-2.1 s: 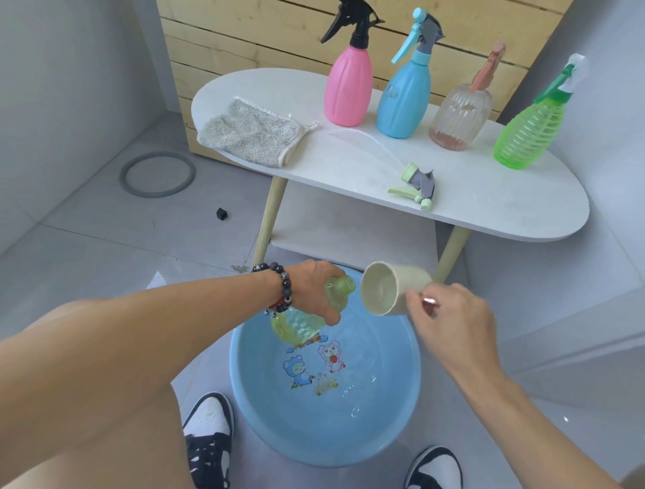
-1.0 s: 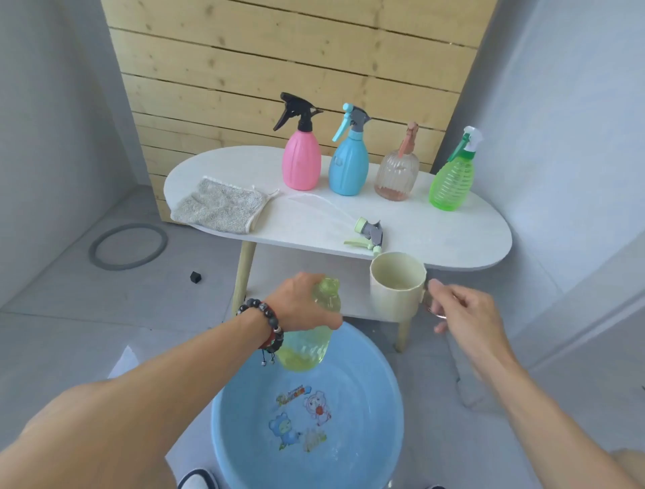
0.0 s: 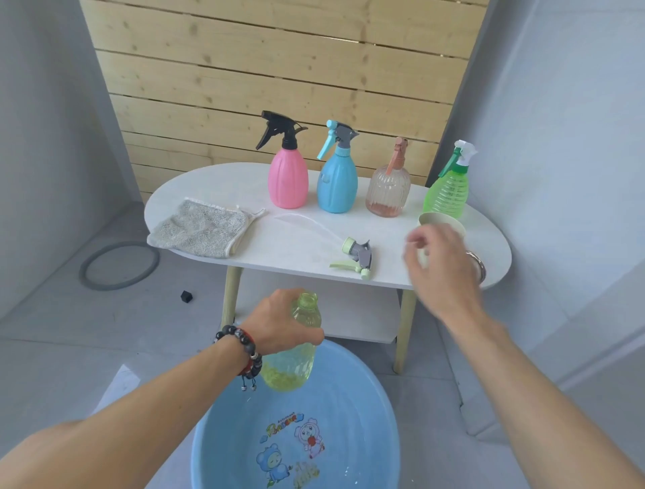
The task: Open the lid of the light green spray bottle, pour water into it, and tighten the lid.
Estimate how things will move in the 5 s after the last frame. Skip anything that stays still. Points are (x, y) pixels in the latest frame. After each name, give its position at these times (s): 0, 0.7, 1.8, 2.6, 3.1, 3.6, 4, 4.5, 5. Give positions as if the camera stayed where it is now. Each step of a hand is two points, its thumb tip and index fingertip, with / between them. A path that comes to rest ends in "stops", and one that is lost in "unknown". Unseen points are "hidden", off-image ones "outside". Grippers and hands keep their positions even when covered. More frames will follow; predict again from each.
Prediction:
light green translucent bottle: (293, 352) (279, 341) (272, 344) (286, 369) (293, 374) (293, 368) (289, 375) (285, 366) (288, 354)
gray and light green spray head: (358, 256) (399, 261) (422, 300) (322, 304) (319, 287) (322, 285) (321, 291) (317, 283) (308, 263)
left hand: (321, 333)/(316, 313) (306, 312)/(295, 302) (302, 319)/(291, 310) (324, 351)/(316, 313) (329, 351)/(320, 300) (328, 350)/(316, 304) (324, 356)/(307, 311) (319, 343)/(299, 300) (330, 323)/(296, 283)
right hand: (414, 242)/(414, 236) (387, 263)/(374, 247) (423, 314)/(397, 291) (317, 318)/(317, 305) (308, 310)/(328, 294) (313, 310)/(330, 325) (311, 317)/(341, 317) (304, 309)/(317, 308) (294, 274)/(316, 281)

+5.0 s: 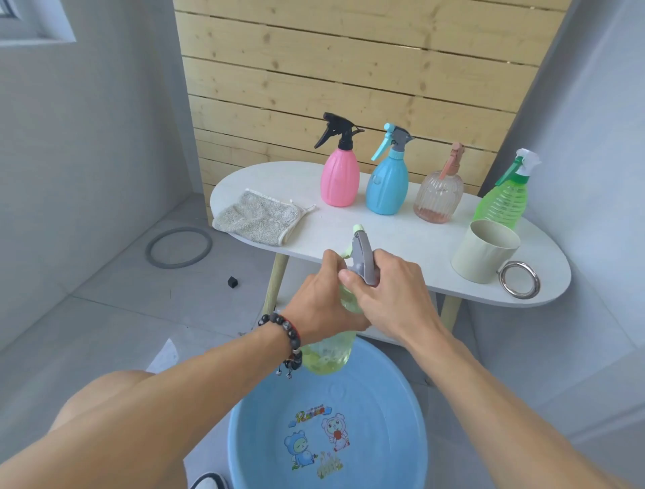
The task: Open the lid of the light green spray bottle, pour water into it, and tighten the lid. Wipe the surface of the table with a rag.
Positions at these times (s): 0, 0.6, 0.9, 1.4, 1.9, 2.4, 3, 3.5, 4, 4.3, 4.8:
light green translucent bottle: (330, 343) (339, 323) (311, 244) (293, 158) (292, 166) stops
gray and light green spray head: (361, 256) (347, 240) (304, 154) (283, 90) (286, 106) stops
cream mug with metal ring handle: (485, 251) (485, 251) (485, 251) (485, 251) (485, 251) (485, 251) (485, 251) (485, 251) (485, 251) (485, 251) (512, 256)
gray rag: (260, 218) (260, 218) (260, 218) (260, 218) (260, 218) (278, 210) (384, 226) (412, 224) (327, 226) (422, 247) (443, 247)
left hand: (373, 320)/(343, 276) (360, 315)/(354, 284) (334, 235)/(304, 220) (310, 143)/(284, 134) (298, 165)/(273, 152) (293, 216)/(293, 217) (401, 236)/(391, 228) (416, 241)/(413, 231) (335, 237)/(332, 229) (439, 265)/(423, 255) (454, 265)/(443, 254)
right hand: (343, 267)/(363, 277) (328, 260)/(348, 272) (359, 213)/(364, 216) (372, 242)/(366, 246) (364, 245)/(359, 252) (365, 243)/(362, 257) (458, 224)/(447, 241) (455, 236)/(447, 254) (460, 228)/(451, 248) (520, 234)/(516, 230) (552, 264)/(549, 278)

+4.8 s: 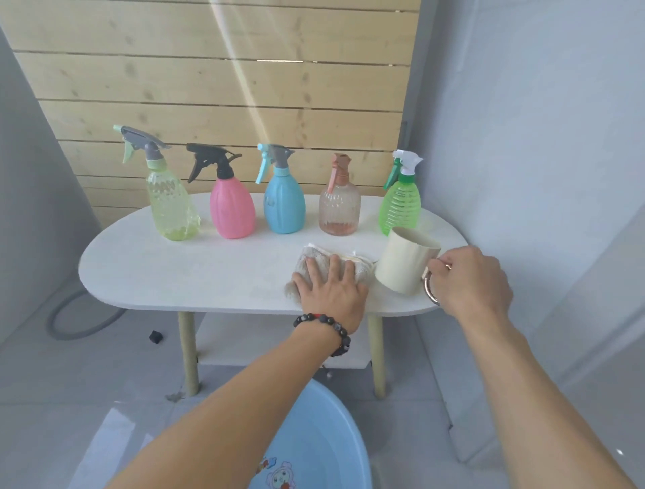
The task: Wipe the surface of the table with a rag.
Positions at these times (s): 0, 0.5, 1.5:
cream mug with metal ring handle: (406, 260) (456, 230) (381, 242)
gray rag: (330, 269) (418, 278) (158, 271)
left hand: (356, 280)/(348, 268) (430, 300)/(424, 287) (183, 276)/(176, 270)
right hand: (440, 263)/(441, 279) (488, 246)/(485, 261) (352, 253)/(353, 246)

